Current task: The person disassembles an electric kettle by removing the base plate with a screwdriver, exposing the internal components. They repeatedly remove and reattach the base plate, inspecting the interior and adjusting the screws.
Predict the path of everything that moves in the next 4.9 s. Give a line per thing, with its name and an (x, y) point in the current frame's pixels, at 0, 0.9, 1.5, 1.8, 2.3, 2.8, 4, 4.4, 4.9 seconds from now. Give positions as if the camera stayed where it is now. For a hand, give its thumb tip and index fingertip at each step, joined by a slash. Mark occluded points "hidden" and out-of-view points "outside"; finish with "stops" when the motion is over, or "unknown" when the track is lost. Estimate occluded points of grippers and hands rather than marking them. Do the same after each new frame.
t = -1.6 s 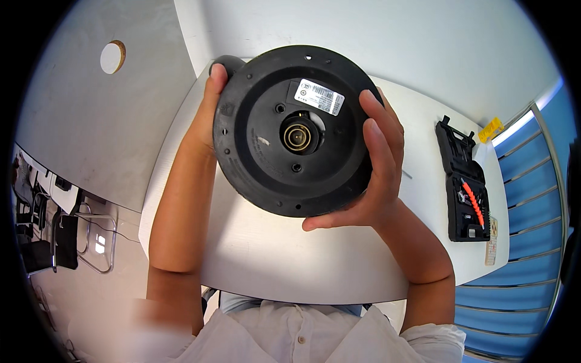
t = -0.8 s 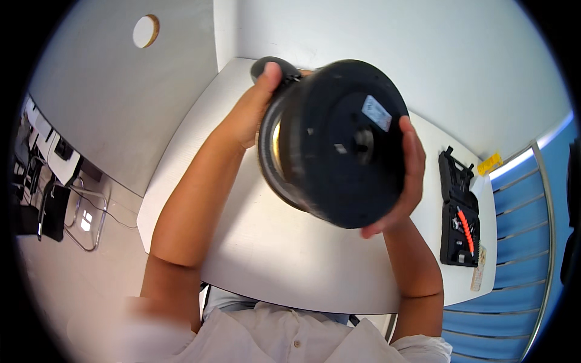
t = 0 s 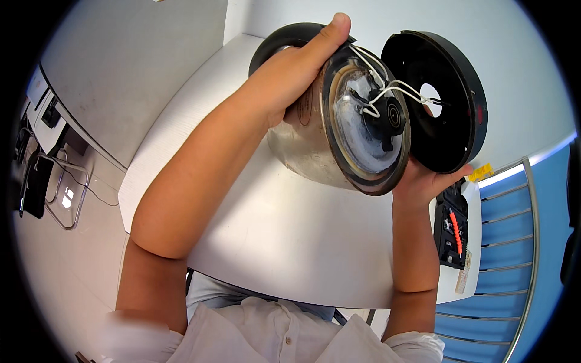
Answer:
steel electric kettle with black handle: (331, 123) (348, 126) (343, 126) (294, 42) (301, 35) (301, 36) (323, 139) stops
round black plastic base plate: (436, 102) (433, 106) (424, 109) (374, 124) (354, 136) (349, 134) (399, 144) stops
left hand: (338, 19)/(341, 79) (333, 22)/(344, 71) (328, 23)/(342, 69) (318, 24)/(337, 59) (310, 18)/(336, 60) (315, 13)/(334, 62) (356, 30)/(358, 95) (359, 32)/(361, 94) (360, 34)/(359, 95)
right hand: (477, 173)/(446, 109) (475, 190)/(444, 108) (450, 220)/(442, 111) (370, 248)/(431, 129) (338, 248)/(400, 142) (334, 243)/(392, 141) (353, 223)/(409, 154) (351, 228)/(411, 158) (354, 240)/(412, 140)

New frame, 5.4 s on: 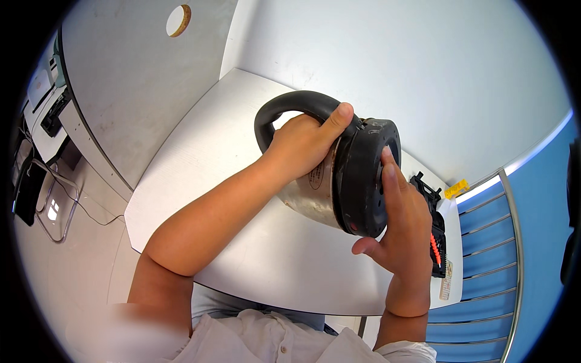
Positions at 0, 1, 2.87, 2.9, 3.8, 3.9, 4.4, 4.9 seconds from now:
steel electric kettle with black handle: (313, 174) (310, 177) (330, 165) (330, 166) (325, 160) (328, 160) (308, 170) (289, 185)
round black plastic base plate: (369, 177) (363, 181) (410, 168) (414, 167) (408, 170) (409, 169) (395, 171) (349, 205)
left hand: (346, 102)/(343, 140) (346, 100)/(345, 138) (321, 80)/(341, 124) (322, 80)/(341, 124) (305, 68)/(326, 105) (309, 70)/(327, 108) (295, 77)/(326, 113) (238, 140)/(313, 162)
right hand: (342, 252)/(372, 167) (338, 246)/(367, 161) (399, 226)/(418, 173) (404, 224)/(420, 172) (418, 209)/(422, 161) (418, 211)/(421, 162) (373, 214)/(406, 172) (335, 270)/(362, 206)

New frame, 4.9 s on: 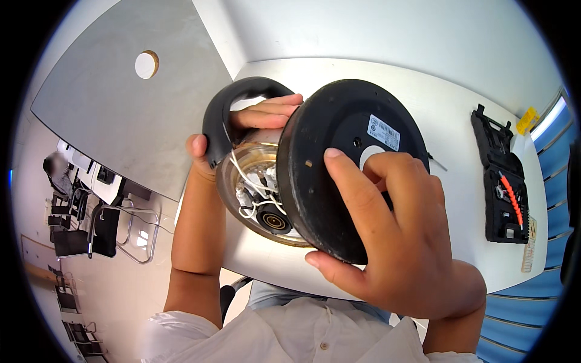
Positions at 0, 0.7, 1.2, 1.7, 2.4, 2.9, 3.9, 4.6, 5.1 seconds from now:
steel electric kettle with black handle: (256, 163) (269, 159) (313, 168) (301, 176) (303, 152) (298, 134) (277, 111) (271, 113) (272, 114)
round black plastic base plate: (350, 168) (344, 175) (408, 170) (389, 191) (374, 184) (360, 183) (328, 169) stops
black-handled screwdriver: (436, 162) (436, 162) (436, 162) (436, 162) (436, 162) (418, 148) (426, 146) (365, 195) (354, 191)
left hand: (183, 142)/(285, 128) (171, 135)/(297, 123) (234, 204)/(319, 143) (217, 216)/(282, 180) (208, 196)/(263, 163) (210, 115)/(249, 96) (274, 153)/(296, 110) (334, 180)/(322, 112) (335, 182)/(324, 115)
right hand: (335, 258)/(337, 168) (345, 237)/(343, 136) (317, 219)/(325, 216) (294, 226)/(296, 233) (281, 248)/(275, 227) (420, 149)/(419, 134) (423, 149)/(423, 135) (369, 191)/(385, 193) (359, 183)/(367, 183)

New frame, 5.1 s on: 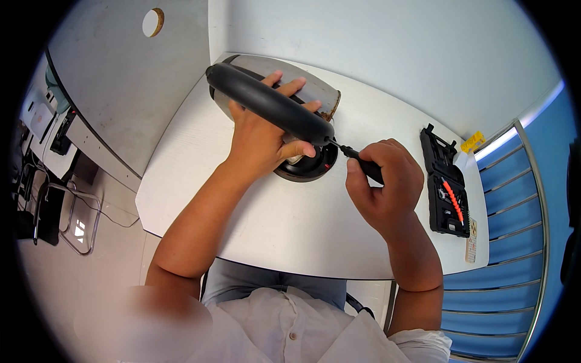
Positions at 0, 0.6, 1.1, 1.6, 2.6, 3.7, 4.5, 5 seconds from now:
black-handled screwdriver: (358, 159) (363, 150) (370, 138) (381, 136) (369, 141) (372, 141) (373, 127) (372, 126)
left hand: (322, 162)/(315, 108) (330, 154)/(320, 101) (338, 151)/(320, 88) (334, 143)/(316, 86) (337, 141)/(326, 102) (331, 139)/(324, 95) (331, 139)/(324, 95) (319, 125)/(314, 84)
right hand: (350, 160)/(362, 157) (347, 153)/(364, 143) (362, 135)/(370, 132) (376, 138)/(375, 123) (390, 143)/(378, 138) (403, 144)/(379, 134) (368, 133)/(381, 114) (370, 136)/(375, 113)

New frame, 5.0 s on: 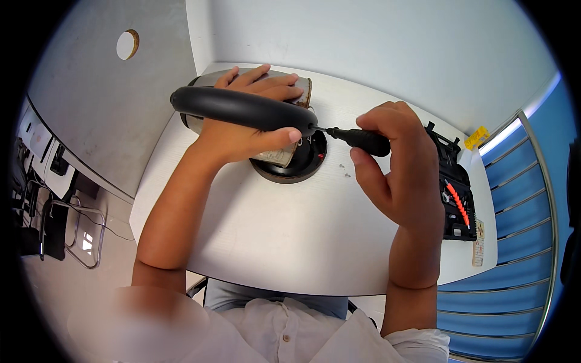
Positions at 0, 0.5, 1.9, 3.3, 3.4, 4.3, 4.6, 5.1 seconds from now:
steel electric kettle with black handle: (245, 102) (249, 100) (257, 98) (236, 121) (232, 124) (233, 145) (234, 144) (236, 128)
round black plastic base plate: (292, 159) (292, 159) (292, 159) (306, 112) (303, 111) (283, 97) (264, 88) (278, 76)
black-handled screwdriver: (354, 137) (357, 131) (346, 134) (343, 172) (337, 173) (329, 173) (330, 164) (340, 165)
left hand: (298, 138)/(292, 92) (303, 145)/(293, 100) (307, 152)/(298, 100) (268, 154)/(274, 115) (269, 165)/(272, 124) (300, 276)/(307, 247) (285, 212)/(281, 181) (276, 195)/(272, 181)
right hand: (351, 151)/(351, 124) (354, 142)/(357, 119) (345, 159)/(343, 141) (348, 186)/(350, 172) (340, 189)/(344, 175) (333, 187)/(337, 173) (335, 175)/(335, 163) (349, 174)/(347, 163)

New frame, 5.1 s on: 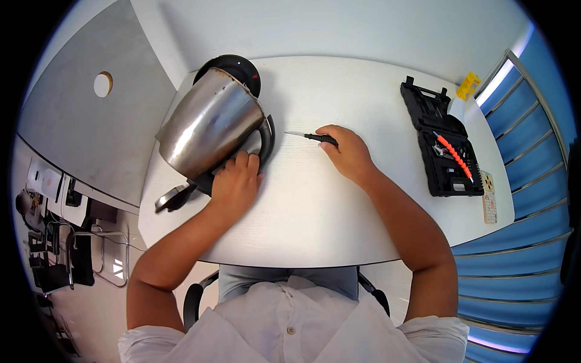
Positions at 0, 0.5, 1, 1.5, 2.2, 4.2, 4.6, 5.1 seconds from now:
steel electric kettle with black handle: (211, 125) (234, 100) (218, 102) (210, 97) (210, 93) (208, 97) stops
round black plastic base plate: (231, 71) (259, 83) (285, 96) (272, 80) stops
black-handled screwdriver: (313, 137) (315, 136) (312, 137) (300, 128) (270, 122) (265, 126) stops
left hand: (258, 177)/(250, 165) (242, 164)/(243, 152) (241, 168)/(239, 151) (218, 148)/(215, 133) (206, 139)/(208, 133) (218, 145)/(217, 130) stops
right hand: (324, 144)/(321, 134) (325, 142)/(322, 135) (324, 144)/(320, 135) (304, 136)/(304, 127) (274, 131)/(271, 121) (261, 145)/(264, 127) (268, 141)/(275, 120) (259, 135)/(266, 122)

